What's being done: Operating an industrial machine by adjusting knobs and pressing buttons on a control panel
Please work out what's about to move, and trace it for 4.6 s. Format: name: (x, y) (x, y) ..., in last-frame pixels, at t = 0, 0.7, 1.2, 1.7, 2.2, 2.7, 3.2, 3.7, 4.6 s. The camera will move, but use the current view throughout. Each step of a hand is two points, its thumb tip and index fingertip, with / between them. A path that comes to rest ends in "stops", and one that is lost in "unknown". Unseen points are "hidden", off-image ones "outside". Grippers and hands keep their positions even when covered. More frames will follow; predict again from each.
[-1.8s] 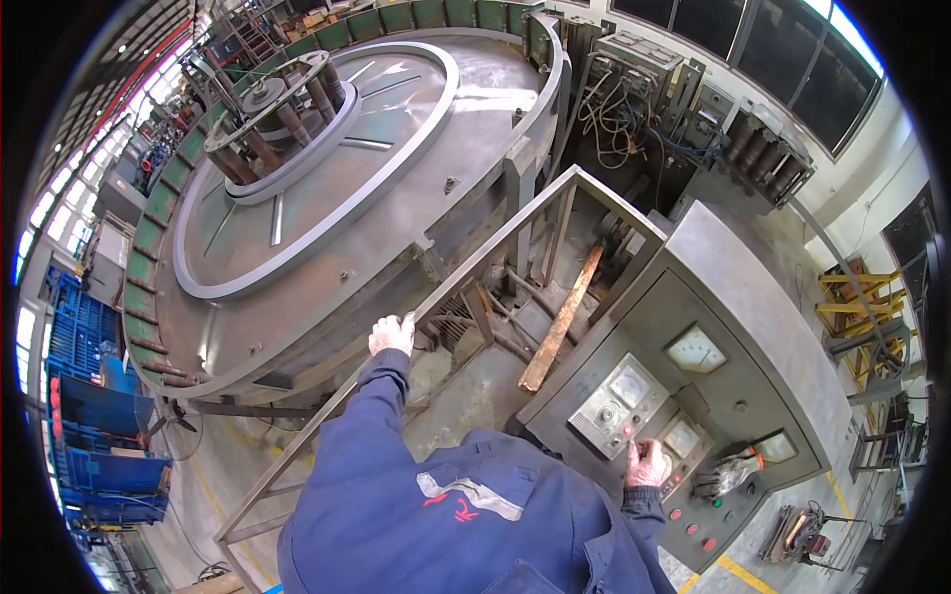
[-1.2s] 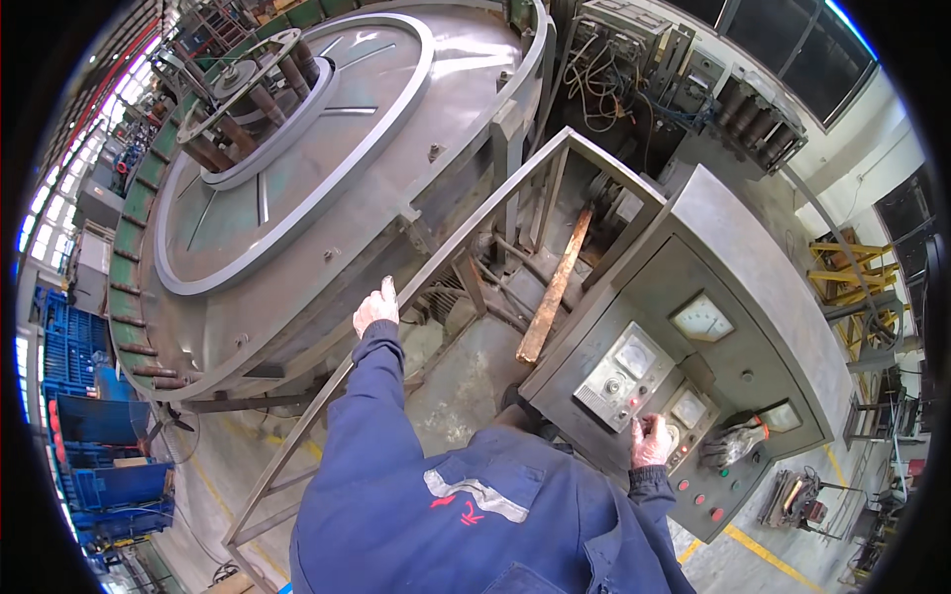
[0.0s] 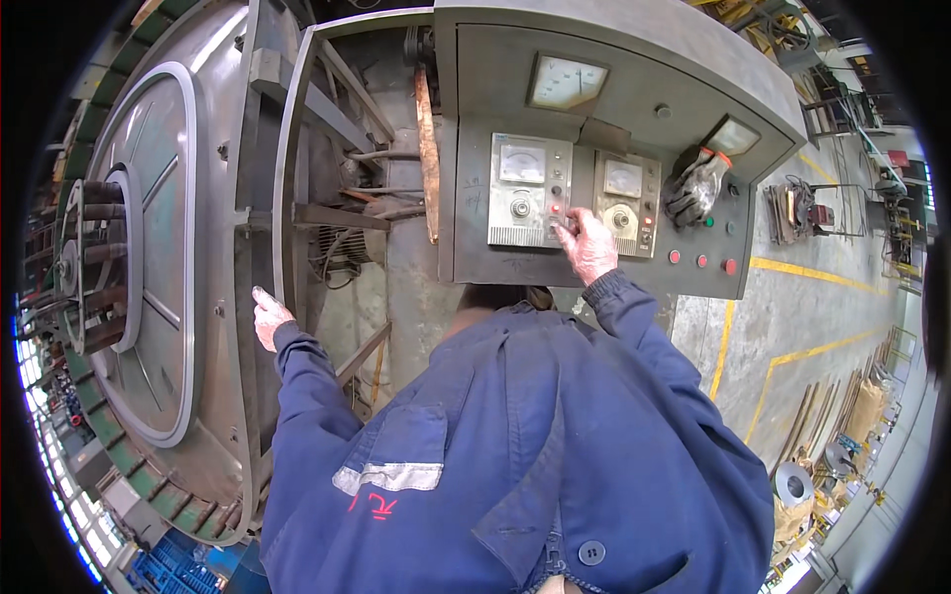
right hand: (557, 231)/(569, 216) (525, 217)/(536, 202) (524, 215)/(534, 201) (525, 213)/(533, 200) (526, 214)/(535, 191) (525, 217)/(531, 194) stops

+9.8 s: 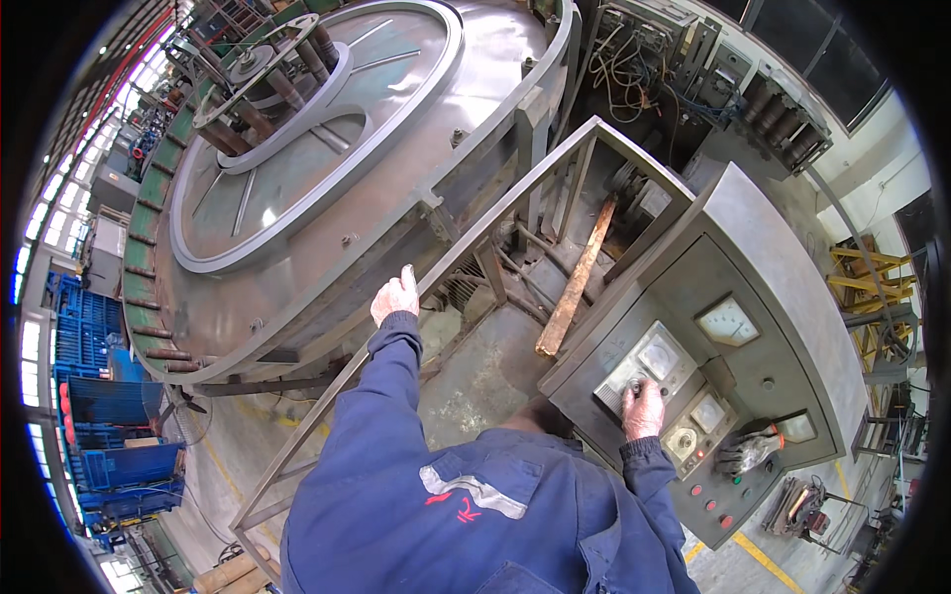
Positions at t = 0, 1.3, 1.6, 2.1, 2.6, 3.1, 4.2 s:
right hand: (630, 389)/(641, 383) (629, 389)/(641, 381) (630, 389)/(641, 382) (631, 391)/(646, 380) (636, 443)/(644, 444) (631, 456)/(637, 462) (613, 471)/(627, 474)

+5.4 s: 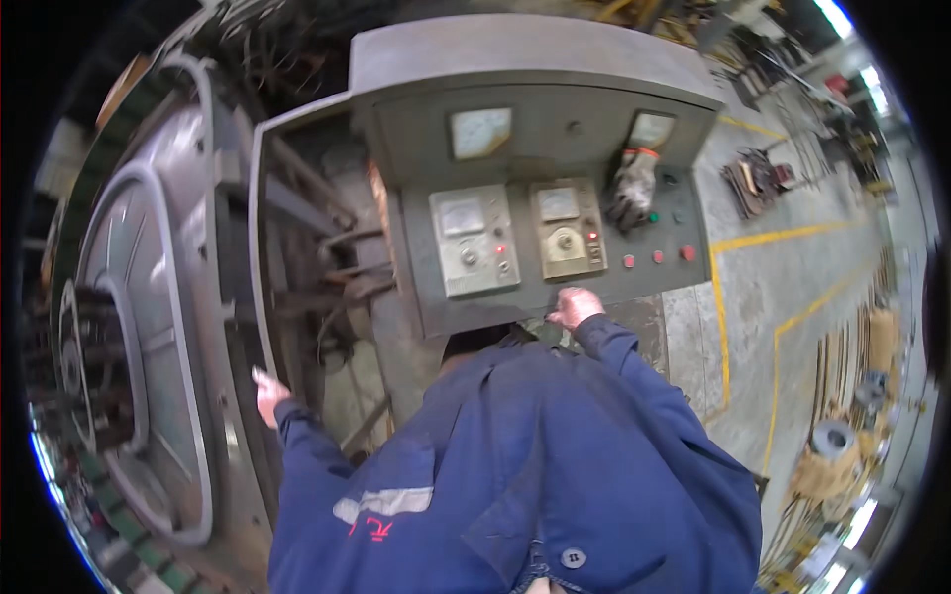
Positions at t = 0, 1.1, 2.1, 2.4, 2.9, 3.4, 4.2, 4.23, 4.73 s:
right hand: (550, 319)/(564, 307) (562, 308)/(577, 296) (579, 286)/(586, 280) (580, 287)/(587, 281) (567, 306)/(577, 291) (562, 311)/(575, 295) stops

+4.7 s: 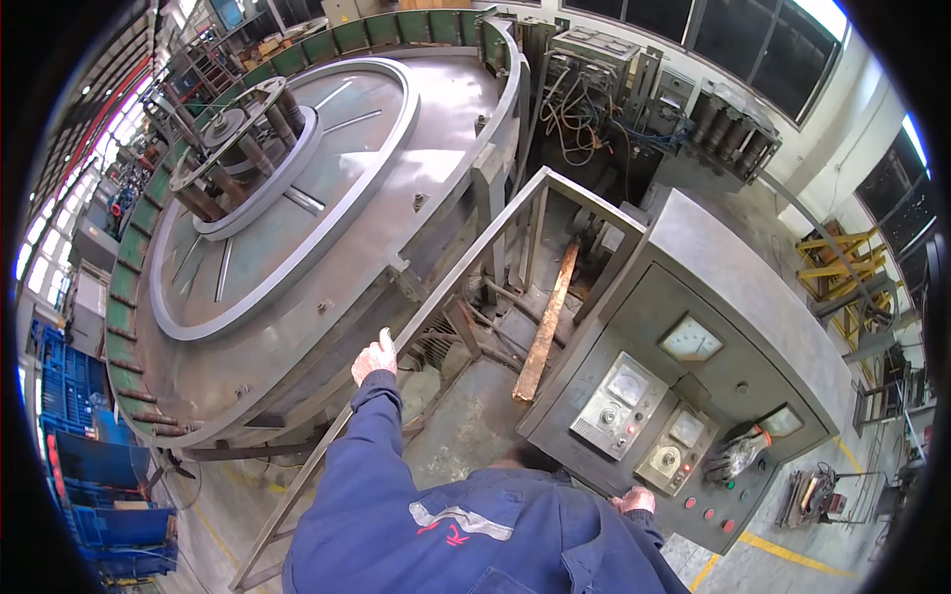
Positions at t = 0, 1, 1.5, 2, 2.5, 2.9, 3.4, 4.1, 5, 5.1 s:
left hand: (384, 330)/(380, 352) (382, 328)/(375, 348) (382, 330)/(377, 352) (384, 326)/(373, 343) (380, 327)/(369, 344) (376, 328)/(365, 336) (374, 320)/(362, 342) (379, 325)/(363, 327) (385, 330)/(381, 351) (384, 330)/(380, 351)
right hand: (610, 500)/(627, 500) (605, 501)/(620, 499) (608, 499)/(626, 498) (605, 499)/(620, 499) (656, 467)/(678, 459) (654, 459)/(668, 454) (654, 453)/(667, 449) (652, 448)/(667, 445) (666, 453)/(678, 451) (665, 454)/(678, 451)

